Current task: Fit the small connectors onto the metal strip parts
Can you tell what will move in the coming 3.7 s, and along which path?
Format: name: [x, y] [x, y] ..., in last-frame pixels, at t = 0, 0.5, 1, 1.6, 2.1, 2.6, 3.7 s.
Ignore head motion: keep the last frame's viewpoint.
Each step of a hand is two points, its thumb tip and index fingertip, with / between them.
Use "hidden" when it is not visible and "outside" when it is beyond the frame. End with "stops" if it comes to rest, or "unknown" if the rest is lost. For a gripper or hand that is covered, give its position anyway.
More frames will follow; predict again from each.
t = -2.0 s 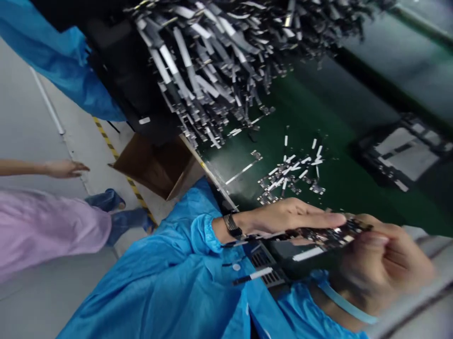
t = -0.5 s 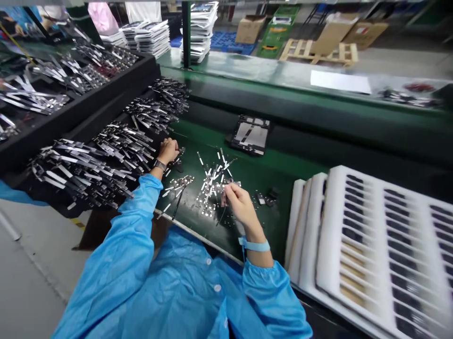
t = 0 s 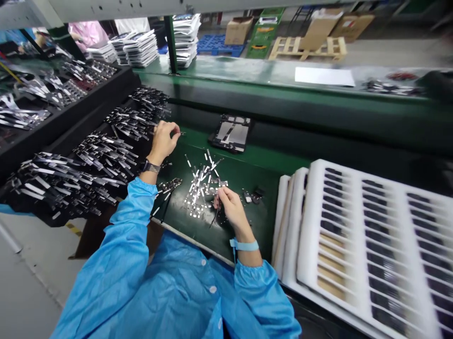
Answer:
black and silver flex strip with small circuit board: [216, 213] [222, 206] [225, 206] [187, 240] [162, 253] [171, 288] [123, 239]
black and silver flex strip with connector: [177, 134] [237, 110] [221, 129] [190, 142] stops
left hand: [179, 134]/[180, 135] [236, 108]/[238, 112] [217, 128]/[218, 131] [186, 223]/[186, 230] [156, 242]/[164, 247] [155, 278]/[168, 282] unknown
right hand: [218, 188]/[218, 201] [228, 181]/[224, 196] [237, 180]/[232, 195] [187, 230]/[193, 238] [160, 243]/[172, 251] [175, 260]/[188, 267] [119, 239]/[117, 233]

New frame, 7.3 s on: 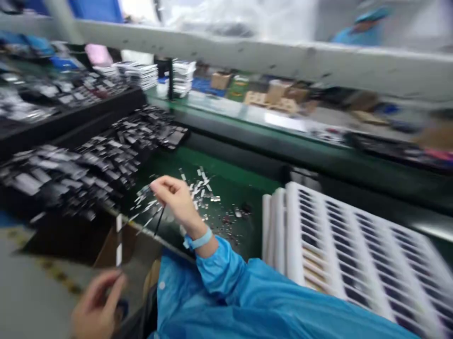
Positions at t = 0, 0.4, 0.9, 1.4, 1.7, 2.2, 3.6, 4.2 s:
black and silver flex strip with small circuit board: [160, 217] [137, 220] [185, 210] [218, 203] [221, 198] [205, 192] [201, 201] [200, 200]
black flex strip with white bands: [119, 241] [133, 243] [162, 231] [190, 202] [192, 187] [191, 181] [190, 193] hidden
left hand: [129, 276]/[129, 276] [122, 241]/[136, 234] [163, 221]/[164, 234] [193, 196]/[193, 204] [195, 187]/[192, 191] [187, 185]/[195, 178] [192, 193]/[191, 197] [188, 190]/[187, 195]
right hand: [150, 185]/[152, 194] [136, 219]/[133, 218] [178, 227]/[169, 203] [213, 202]/[204, 202] [214, 195]/[210, 200] [206, 192]/[198, 191] [190, 201]/[192, 200] [193, 203]/[196, 202]

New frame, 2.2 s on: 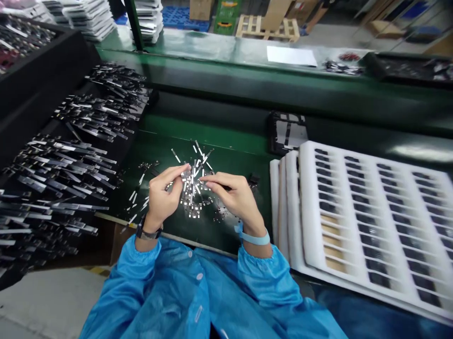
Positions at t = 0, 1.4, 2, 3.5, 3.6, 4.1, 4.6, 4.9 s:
black and silver flex strip with small circuit board: [205, 182] [203, 192] [201, 192] [197, 177] [195, 176] [219, 184] [207, 189] [202, 196]
black flex strip with white bands: [185, 172] [187, 187] hidden hidden hidden hidden [176, 178] [177, 179]
left hand: [182, 178]/[190, 167] [189, 186]/[190, 191] [184, 184]/[184, 189] [179, 176]/[176, 178] [180, 176]/[177, 178] [177, 177]/[176, 179] [181, 181]/[172, 169] [181, 183]/[176, 179]
right hand: [207, 182]/[197, 182] [189, 196]/[191, 192] [194, 197]/[197, 194] [222, 189]/[215, 185] [223, 186]/[215, 185] [206, 159]/[203, 161] [194, 172]/[193, 177] [184, 182]/[186, 187]

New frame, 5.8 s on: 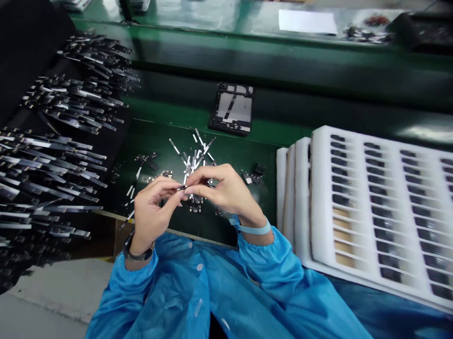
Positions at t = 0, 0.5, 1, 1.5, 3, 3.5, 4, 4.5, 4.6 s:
black and silver flex strip with small circuit board: hidden hidden hidden [204, 187] [239, 186] [240, 192] [233, 188] [242, 176] [240, 180]
black flex strip with white bands: [181, 188] [182, 190] [185, 194] [133, 184] [220, 81] [191, 74] [186, 103] hidden hidden
left hand: [184, 192]/[183, 190] [184, 193]/[183, 190] [186, 197]/[190, 196] [135, 188]/[133, 184] [218, 56]/[218, 48] [187, 59]/[186, 55] [181, 106]/[185, 103] [167, 152]/[166, 141] [166, 192]/[161, 179]
right hand: [181, 188]/[187, 191] [182, 190]/[188, 191] [184, 194]/[195, 199] [203, 193]/[212, 193] [235, 185]/[235, 188] [234, 190]/[234, 193] [227, 187]/[227, 189] [240, 177]/[238, 177] [240, 180]/[238, 179]

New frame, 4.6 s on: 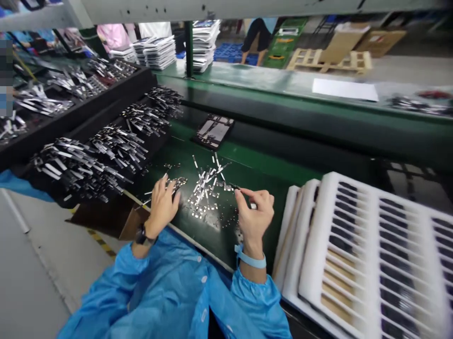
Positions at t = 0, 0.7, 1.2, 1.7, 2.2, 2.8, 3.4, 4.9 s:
black and silver flex strip with small circuit board: [239, 190] [205, 207] [221, 184] [223, 179] [219, 178] [224, 207] [227, 164] [212, 195]
small black and silver connector: hidden hidden hidden [261, 194] [260, 199] [252, 193] [249, 195] [221, 186]
left hand: [180, 187]/[179, 177] [184, 183]/[186, 180] [229, 163]/[223, 165] [222, 157]/[223, 154] [212, 153]/[210, 152] [230, 189]/[233, 188] [210, 158]/[209, 156] [221, 185]/[223, 184]
right hand: [238, 189]/[238, 190] [209, 190]/[216, 195] [264, 189]/[260, 196] [257, 197]/[259, 194] [263, 204]/[264, 198] [254, 175]/[256, 180] [250, 177]/[249, 179] [217, 187]/[220, 194]

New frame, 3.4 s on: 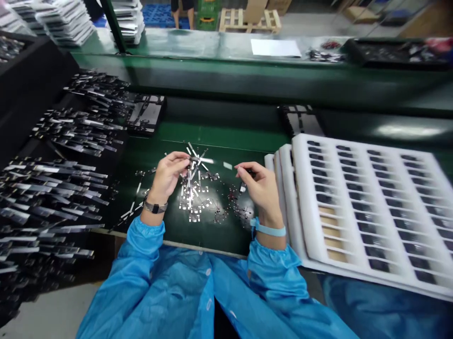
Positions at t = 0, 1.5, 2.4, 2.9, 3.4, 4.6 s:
black and silver flex strip with small circuit board: [211, 162] [209, 204] [204, 208] [206, 209] [198, 163] [204, 167]
small black and silver connector: [243, 187] [215, 190] [213, 193] [214, 194] [178, 154] [200, 171]
left hand: [191, 163]/[188, 159] [214, 190]/[214, 186] [214, 193]/[212, 190] [217, 194]/[213, 191] [179, 157]/[172, 154] [203, 166]/[195, 162]
right hand: [238, 169]/[236, 169] [213, 195]/[216, 199] [212, 194]/[214, 198] [214, 195]/[214, 197] [218, 201]/[221, 202] [217, 180]/[217, 182]

